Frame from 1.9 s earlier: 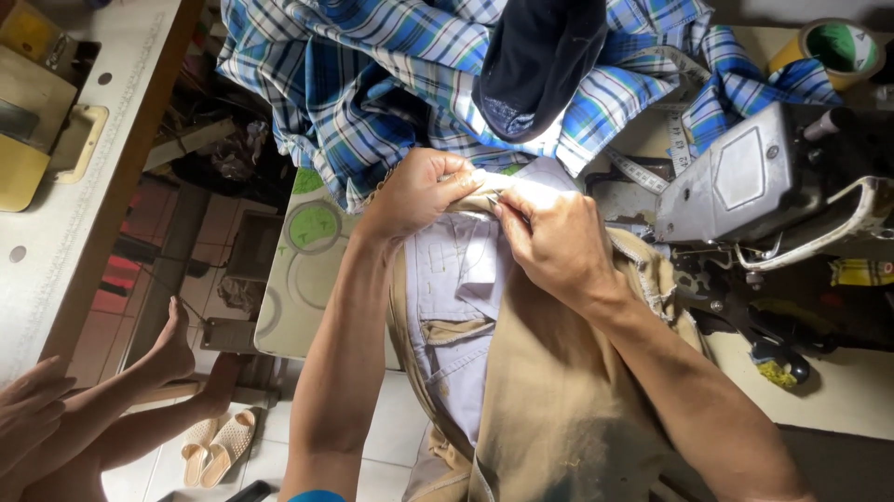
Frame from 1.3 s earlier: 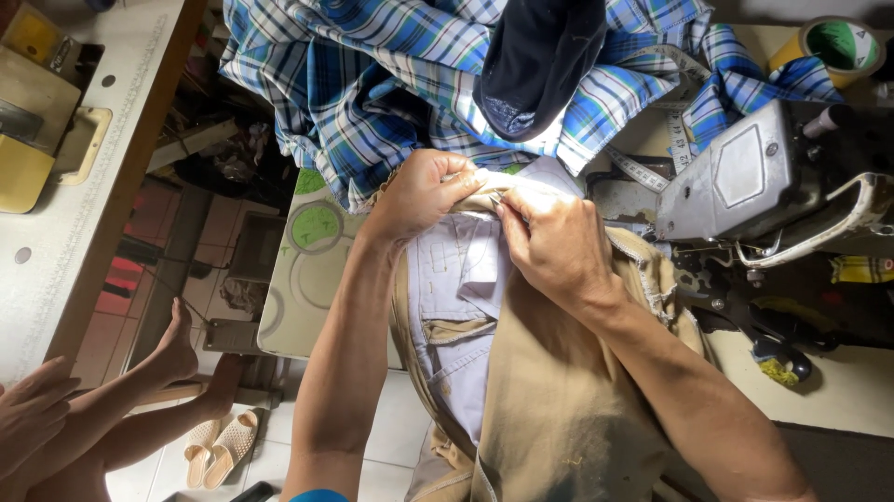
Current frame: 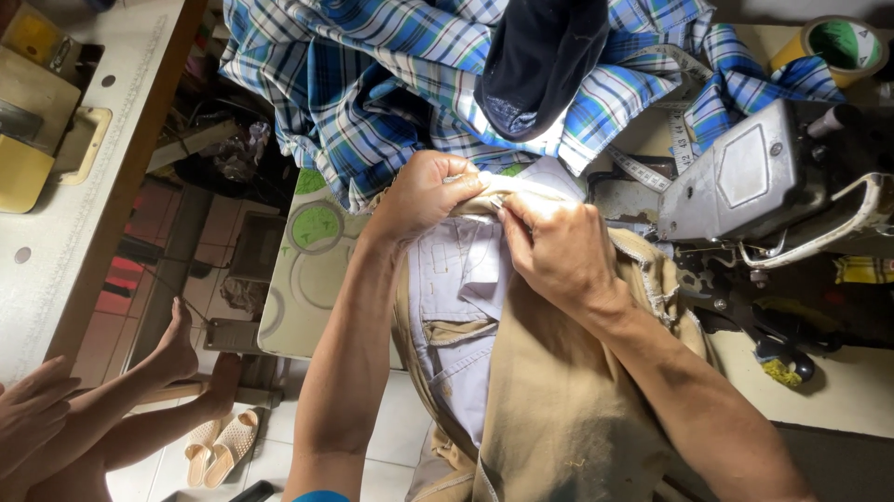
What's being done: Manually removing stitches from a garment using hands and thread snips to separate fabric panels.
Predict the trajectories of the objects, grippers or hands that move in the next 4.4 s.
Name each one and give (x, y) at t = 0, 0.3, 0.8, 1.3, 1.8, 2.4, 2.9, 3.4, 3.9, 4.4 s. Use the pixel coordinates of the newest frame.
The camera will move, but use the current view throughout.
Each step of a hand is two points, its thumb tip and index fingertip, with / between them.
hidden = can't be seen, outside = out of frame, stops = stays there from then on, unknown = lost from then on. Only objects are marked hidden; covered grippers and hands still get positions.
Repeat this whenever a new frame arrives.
small metal thread snips: (499, 204) (499, 204) (501, 202) (498, 205) (511, 192) (511, 235) (512, 270) (501, 242) (491, 213) (486, 218)
right hand: (506, 209)/(499, 213) (507, 206)/(501, 211) (508, 203)/(501, 209) (508, 212)/(502, 224) (512, 204)/(509, 201) (487, 238)/(488, 252) (488, 225)/(488, 251) (461, 250)/(471, 270) (488, 226)/(492, 243) (478, 232)/(489, 254)

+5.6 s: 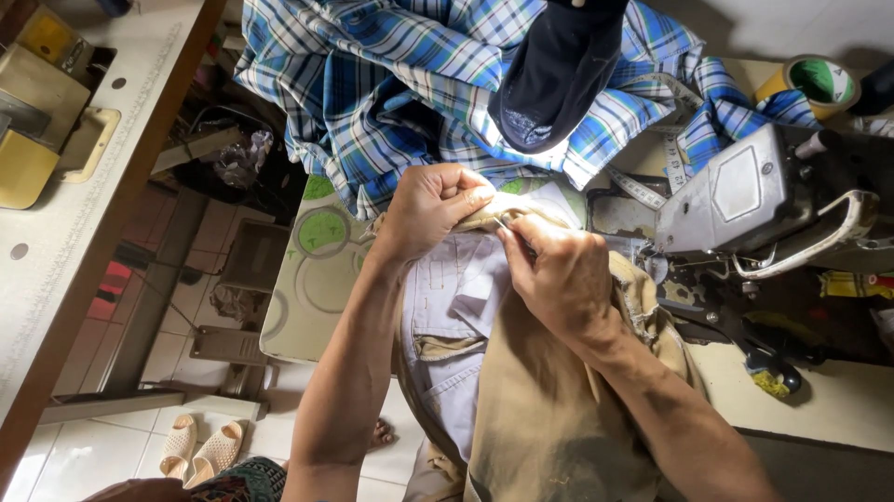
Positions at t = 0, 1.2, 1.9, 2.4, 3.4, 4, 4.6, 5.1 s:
left hand: (487, 193)/(498, 187) (485, 196)/(495, 186) (490, 200)/(498, 194) (482, 202)/(487, 192) (469, 205)/(475, 181) (473, 203)/(476, 171) stops
right hand: (503, 236)/(507, 246) (500, 237)/(500, 253) (477, 260)/(488, 279) (488, 240)/(496, 258) (495, 243)/(491, 250) (495, 238)/(495, 242) stops

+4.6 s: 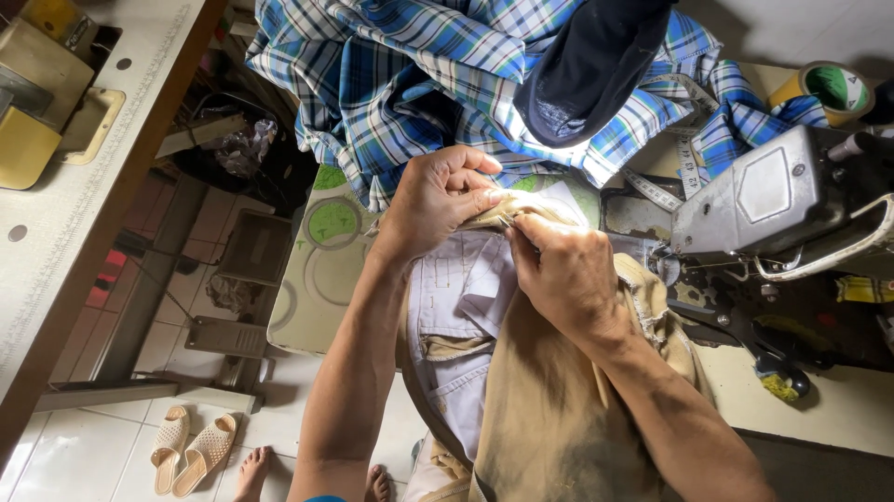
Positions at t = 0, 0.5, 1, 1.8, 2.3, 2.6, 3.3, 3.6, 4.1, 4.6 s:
small metal thread snips: (508, 223) (507, 220) (511, 211) (498, 217) (501, 217) (500, 220) (509, 203) (509, 201) hidden hidden
left hand: (497, 197)/(501, 167) (495, 196)/(499, 169) (485, 201)/(495, 186) (482, 194)/(481, 184) (484, 199)/(481, 187) (493, 205)/(487, 192) (491, 194)/(489, 172) (488, 194)/(486, 170) (484, 198)/(478, 175) (486, 194)/(477, 171)
right hand: (513, 231)/(510, 232) (509, 227)/(510, 231) (513, 220)/(506, 236) (504, 225)/(503, 235) (504, 224)/(505, 236) (503, 225)/(505, 238) (515, 211)/(508, 225) (513, 212)/(518, 237) (508, 210)/(509, 229) (511, 204)/(509, 224)

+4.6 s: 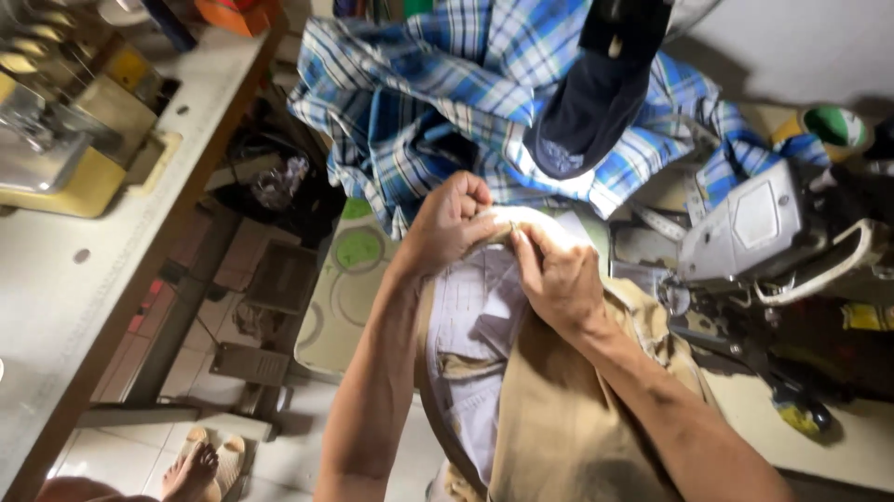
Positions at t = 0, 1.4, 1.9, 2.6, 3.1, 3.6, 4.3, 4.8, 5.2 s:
khaki trousers with pale lining: (536, 376) (522, 320) (521, 320) (576, 359) (563, 350) (555, 358) (553, 363) stops
small metal thread snips: hidden hidden hidden (551, 209) (537, 210) (533, 211) (526, 224) stops
right hand: (520, 227)/(518, 245) (513, 229)/(517, 231) (508, 230)/(514, 232) (557, 216)/(553, 226) (538, 221)/(536, 238) (537, 216)/(531, 238) (530, 231)/(531, 233) (530, 232)/(530, 234) (532, 236)/(533, 242)

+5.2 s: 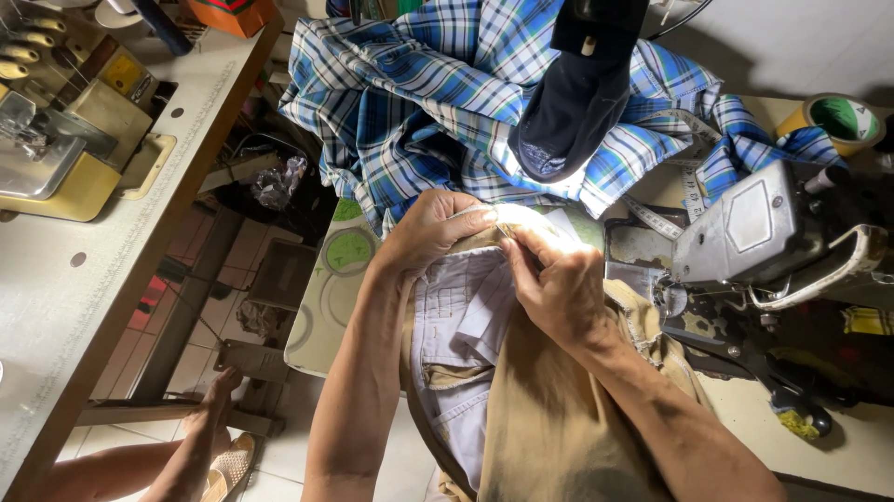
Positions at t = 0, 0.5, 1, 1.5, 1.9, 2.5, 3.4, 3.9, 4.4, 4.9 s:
small metal thread snips: (504, 234) (512, 236) (507, 237) (509, 237) (509, 234) (515, 238) (519, 237) (514, 238) (517, 233) (523, 239)
right hand: (510, 248)/(511, 254) (515, 249)/(514, 248) stops

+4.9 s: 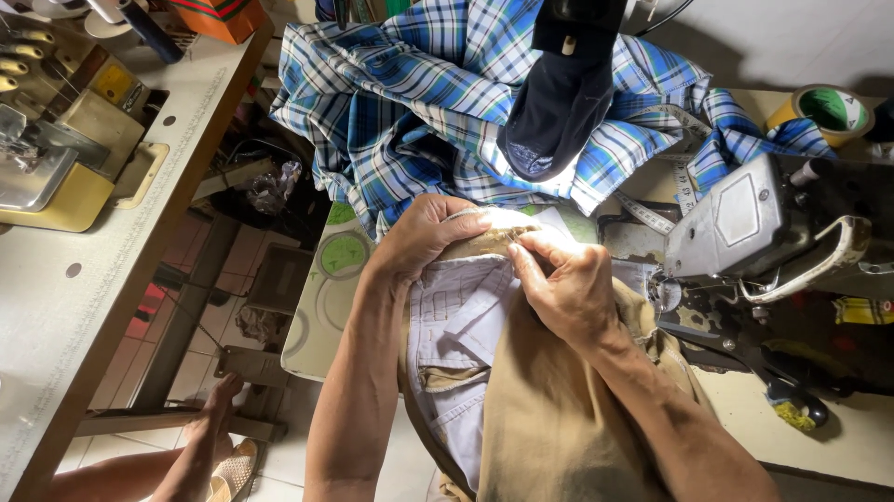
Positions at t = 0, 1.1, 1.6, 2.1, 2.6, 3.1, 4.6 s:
khaki trousers with pale lining: (527, 382) (528, 382) (528, 382) (528, 383) (529, 382) (528, 382) (548, 428)
left hand: (486, 224)/(479, 235) (487, 223)/(479, 237) (489, 225)/(482, 236) (487, 223)/(479, 238) (489, 222)/(482, 238) (489, 221)/(478, 239) (477, 254)/(490, 291)
right hand: (515, 247)/(508, 243) (516, 245)/(510, 243) (513, 248)/(507, 250) (516, 248)/(512, 245) (514, 247)/(508, 246) (514, 250)/(510, 247) (522, 284)/(511, 277)

